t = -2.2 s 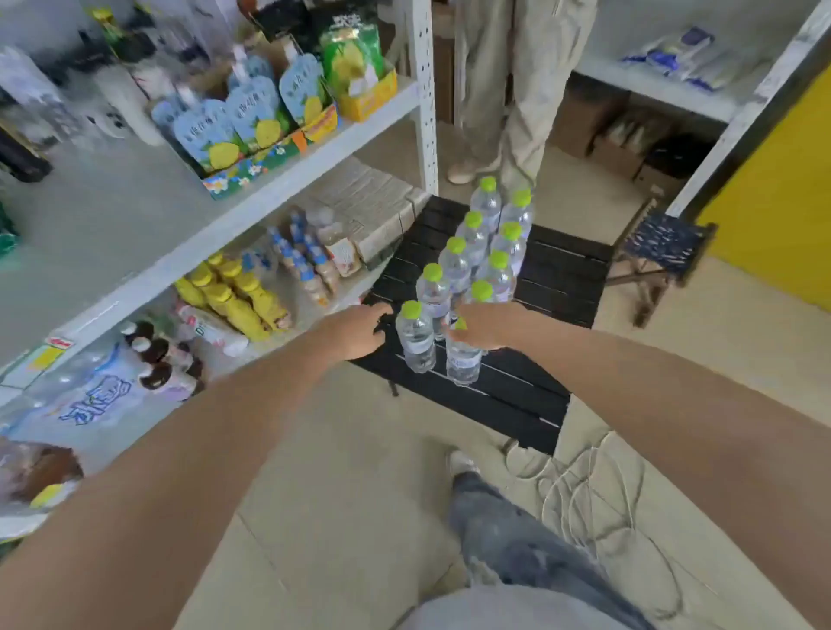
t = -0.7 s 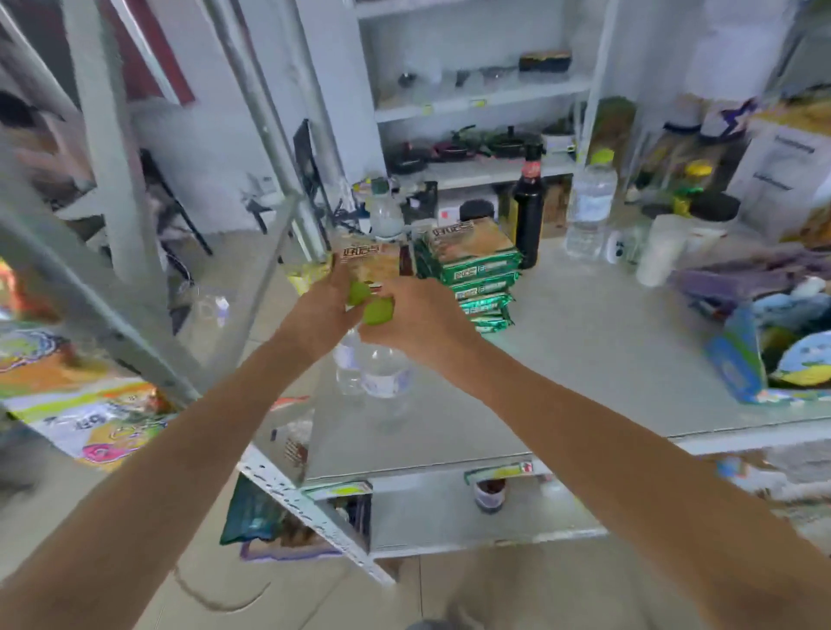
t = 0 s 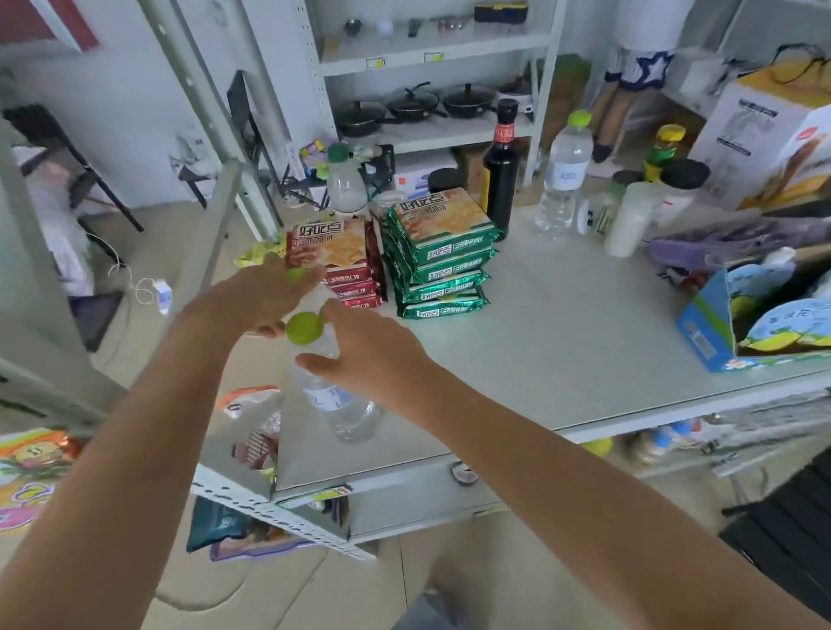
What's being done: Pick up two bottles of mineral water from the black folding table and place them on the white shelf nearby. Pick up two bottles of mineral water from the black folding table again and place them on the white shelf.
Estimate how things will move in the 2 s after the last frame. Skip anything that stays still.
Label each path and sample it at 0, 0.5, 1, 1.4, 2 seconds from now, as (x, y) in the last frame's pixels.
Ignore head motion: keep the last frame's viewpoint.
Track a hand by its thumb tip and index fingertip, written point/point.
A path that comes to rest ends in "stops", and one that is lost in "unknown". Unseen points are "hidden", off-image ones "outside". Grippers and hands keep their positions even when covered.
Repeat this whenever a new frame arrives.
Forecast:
green-capped water bottle: outside outside outside outside (705, 368)
left hand: (323, 271)/(279, 276) (758, 355)/(724, 356) outside outside (811, 354)/(807, 320)
right hand: (295, 355)/(322, 314) (774, 426)/(790, 417) outside outside outside

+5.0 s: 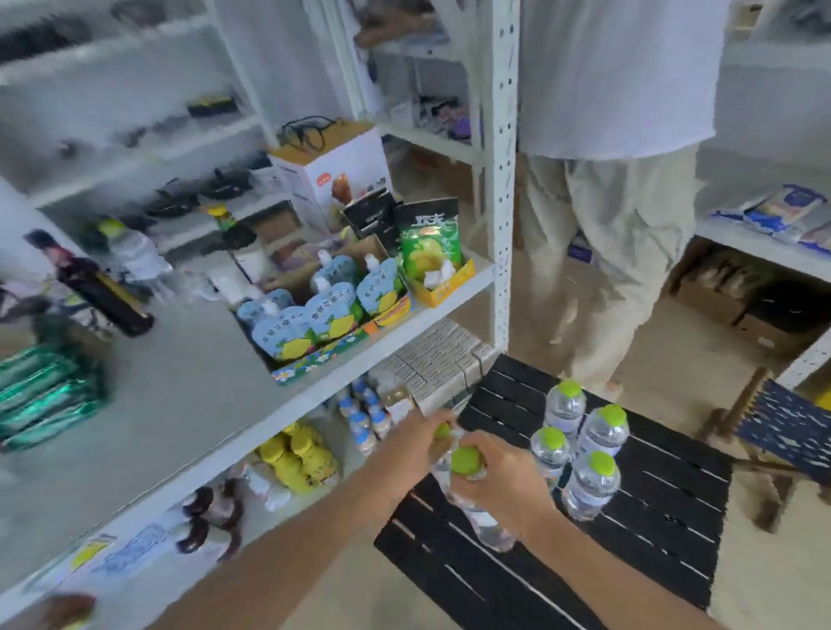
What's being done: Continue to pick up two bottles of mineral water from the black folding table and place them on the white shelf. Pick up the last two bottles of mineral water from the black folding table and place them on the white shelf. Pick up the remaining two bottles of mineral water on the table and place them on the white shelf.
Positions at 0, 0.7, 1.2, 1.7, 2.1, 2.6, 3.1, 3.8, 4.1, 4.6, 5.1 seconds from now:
green-capped water bottle: (445, 461) outside outside hidden hidden hidden hidden outside stops
green-capped water bottle: (478, 503) outside outside outside stops
green-capped water bottle: (548, 457) (548, 457) (548, 457) (548, 457) (548, 457) (553, 457) (531, 456) outside outside outside outside
green-capped water bottle: (590, 486) (590, 486) (590, 486) (590, 486) (590, 486) (588, 483) (560, 481) (97, 421) outside (6, 470) (6, 470)
left hand: (452, 436)/(454, 416) outside outside (41, 320)/(28, 329) (355, 378)/(343, 386) (545, 453)/(543, 437) (533, 458)/(527, 442) (71, 373)/(58, 358) outside outside (413, 369)/(409, 347)
right hand: (457, 478)/(460, 448) outside outside (42, 408)/(86, 397) (439, 403)/(451, 403) (590, 473)/(596, 449) (553, 462)/(559, 454) (16, 384)/(66, 362) outside outside/(19, 396) (465, 388)/(498, 380)

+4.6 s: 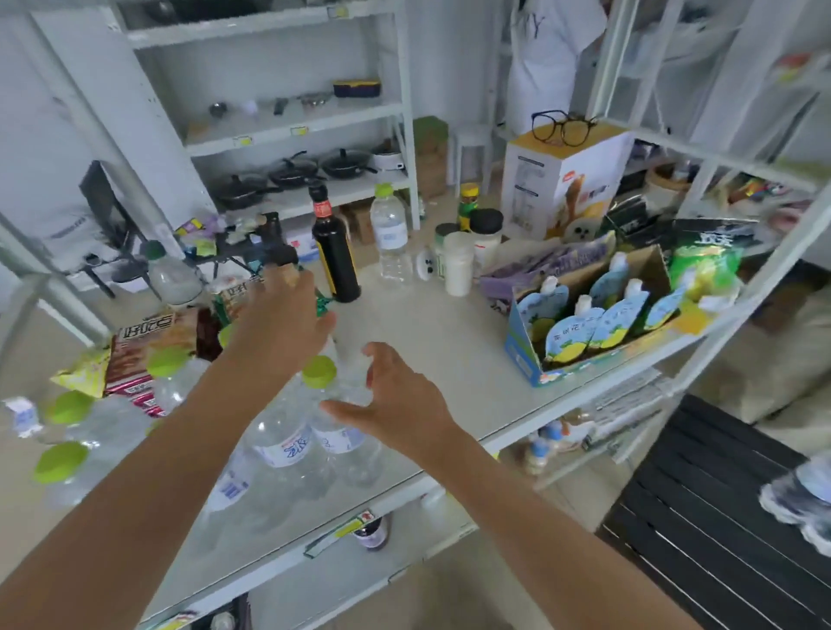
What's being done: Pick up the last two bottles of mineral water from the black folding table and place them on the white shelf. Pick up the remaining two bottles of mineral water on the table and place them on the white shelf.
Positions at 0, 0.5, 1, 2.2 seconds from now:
green-capped water bottle: outside outside outside (433, 300)
green-capped water bottle: outside outside outside (435, 397)
left hand: (331, 310)/(303, 285) (752, 404)/(734, 376) outside (455, 255)/(421, 251)
right hand: (323, 400)/(364, 353) (828, 439)/outside outside (414, 356)/(448, 342)

